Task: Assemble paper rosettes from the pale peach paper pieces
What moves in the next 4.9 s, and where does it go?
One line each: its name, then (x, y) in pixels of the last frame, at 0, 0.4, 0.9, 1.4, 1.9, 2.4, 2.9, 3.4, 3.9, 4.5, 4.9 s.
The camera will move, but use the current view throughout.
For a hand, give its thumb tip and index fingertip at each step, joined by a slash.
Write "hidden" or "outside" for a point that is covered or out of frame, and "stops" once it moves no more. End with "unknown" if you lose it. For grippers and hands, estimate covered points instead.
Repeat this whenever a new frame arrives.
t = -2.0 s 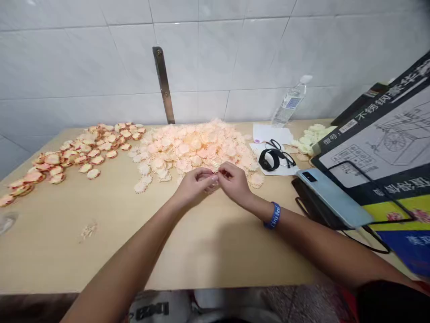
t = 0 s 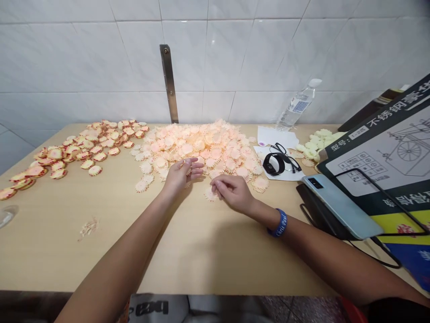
pale peach paper petal stack: (213, 191) (210, 183) (206, 172) (210, 175) (213, 179) (202, 177) (190, 168) (201, 169) (197, 163) (207, 171) (208, 174)
left hand: (194, 157)/(197, 160) (194, 154)/(198, 161) (208, 166)/(202, 175) (211, 170)/(203, 184) (218, 176)/(216, 186) (206, 171)/(202, 179) (191, 157)/(192, 174) (205, 166)/(201, 175) (200, 164)/(195, 171) (210, 171)/(205, 180) (212, 172)/(205, 178)
right hand: (214, 182)/(208, 185) (221, 175)/(211, 173) (222, 174)/(213, 174) (218, 175)/(211, 174) (218, 174)/(215, 178) (219, 157)/(213, 149) (192, 165)/(192, 171) (211, 143)/(210, 141) (200, 157)/(204, 164) (210, 175)/(210, 177) (212, 176)/(211, 178)

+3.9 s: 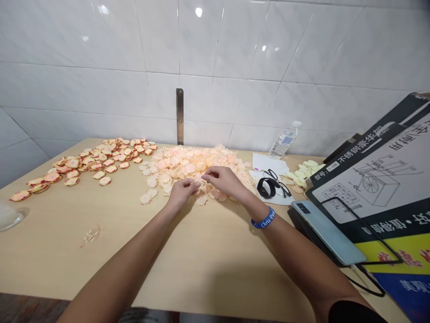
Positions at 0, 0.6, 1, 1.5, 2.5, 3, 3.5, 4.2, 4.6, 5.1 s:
pale peach paper petal stack: (200, 181) (208, 189) (209, 191) (208, 193) (213, 191) (215, 192) (214, 192) (211, 193) (211, 194) (207, 195)
left hand: (203, 182)/(197, 189) (211, 189)/(206, 197) (212, 190)/(206, 196) (209, 189)/(207, 198) (209, 190)/(210, 189) (213, 192)/(214, 193) (211, 191)/(214, 192) (211, 188)/(212, 193) (210, 191)/(211, 196) (206, 187)/(205, 192)
right hand: (203, 176)/(206, 182) (210, 193)/(211, 195) (212, 194)/(211, 196) (211, 194)/(212, 195) (214, 191)/(215, 194) (210, 196)/(214, 201) (218, 191)/(216, 203) (213, 193)/(214, 206) (213, 194)/(212, 205) (213, 194)/(209, 202)

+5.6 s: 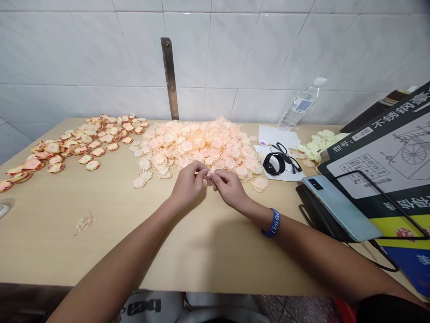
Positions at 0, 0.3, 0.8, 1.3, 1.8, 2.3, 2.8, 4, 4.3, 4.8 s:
left hand: (206, 169)/(209, 175) (193, 160)/(193, 166) (190, 158)/(192, 157) (211, 172)/(210, 175) (208, 168)/(202, 180) (218, 177)/(203, 179) (213, 171)/(210, 172) (211, 173)/(210, 175) (209, 172)/(206, 176) (204, 169)/(200, 175)
right hand: (210, 174)/(211, 186) (211, 175)/(213, 188) (216, 170)/(218, 186) (210, 174)/(213, 189) (208, 176)/(211, 189) (208, 176)/(208, 181) (210, 173)/(210, 178) (212, 170)/(213, 175) (213, 171)/(214, 177) (214, 170)/(218, 177)

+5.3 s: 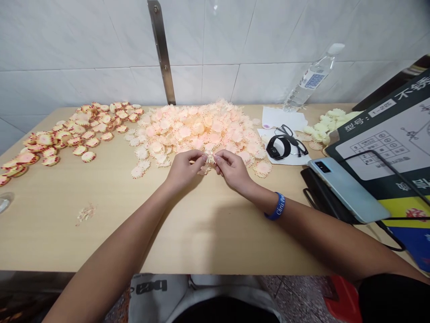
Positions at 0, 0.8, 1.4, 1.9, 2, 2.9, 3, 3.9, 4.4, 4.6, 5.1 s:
pale peach paper petal stack: (210, 159) (208, 161) (210, 160) (209, 173) (208, 167) (211, 157) (211, 156) (211, 158) (210, 160) (210, 160) (209, 166)
left hand: (208, 158)/(207, 163) (204, 157)/(200, 161) (208, 161)/(207, 157) (194, 151)/(193, 156) (194, 147)/(190, 150) (189, 146)/(191, 140) (189, 146)/(195, 141) (211, 158)/(209, 154) (209, 160)/(212, 161) (207, 158)/(210, 160) (190, 147)/(192, 150)
right hand: (213, 156)/(215, 165) (211, 157)/(218, 171) (209, 162)/(217, 173) (208, 174)/(220, 184) (210, 168)/(221, 180) (213, 157)/(213, 169) (213, 156)/(214, 169) (211, 158)/(213, 164) (211, 162)/(208, 164) (211, 162)/(209, 164) (210, 164)/(213, 168)

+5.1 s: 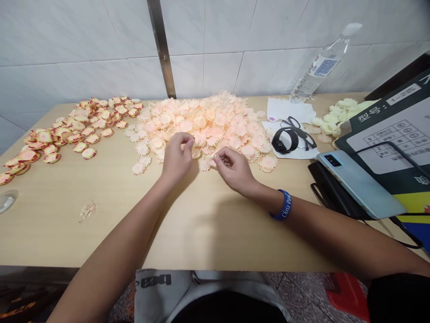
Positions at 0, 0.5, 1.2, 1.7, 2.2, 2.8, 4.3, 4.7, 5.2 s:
pale peach paper petal stack: (212, 161) (211, 156) (213, 153) (211, 148) (209, 153) (208, 156) (194, 143) hidden hidden
left hand: (192, 141)/(194, 144) (203, 145)/(199, 152) (195, 147)/(200, 149) (197, 151)/(203, 151) (217, 153)/(211, 162) (216, 153)/(201, 160) (194, 146)/(189, 140) (134, 115)/(144, 100) (81, 159)/(75, 152)
right hand: (212, 159)/(216, 163) (213, 153)/(214, 155) (215, 152)/(214, 146) (216, 150)/(216, 145) (214, 153)/(213, 149) (211, 158)/(211, 153) (224, 145)/(221, 137) (212, 160)/(203, 151) (206, 168)/(197, 157)

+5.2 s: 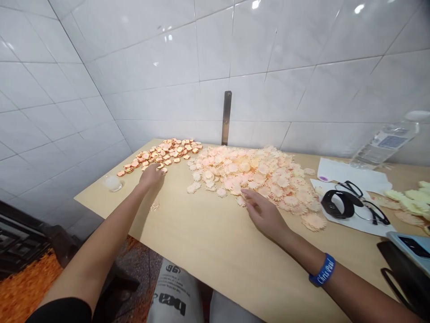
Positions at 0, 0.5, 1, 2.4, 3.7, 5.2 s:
red-edged cream paper rosette: (163, 170) (190, 176) (237, 186) (257, 197) (254, 194) (256, 194)
right hand: (247, 202)/(240, 191) (249, 201)/(241, 191) (250, 199)/(243, 199) (266, 197)/(257, 202) (260, 197)/(255, 198) (261, 195)/(255, 201)

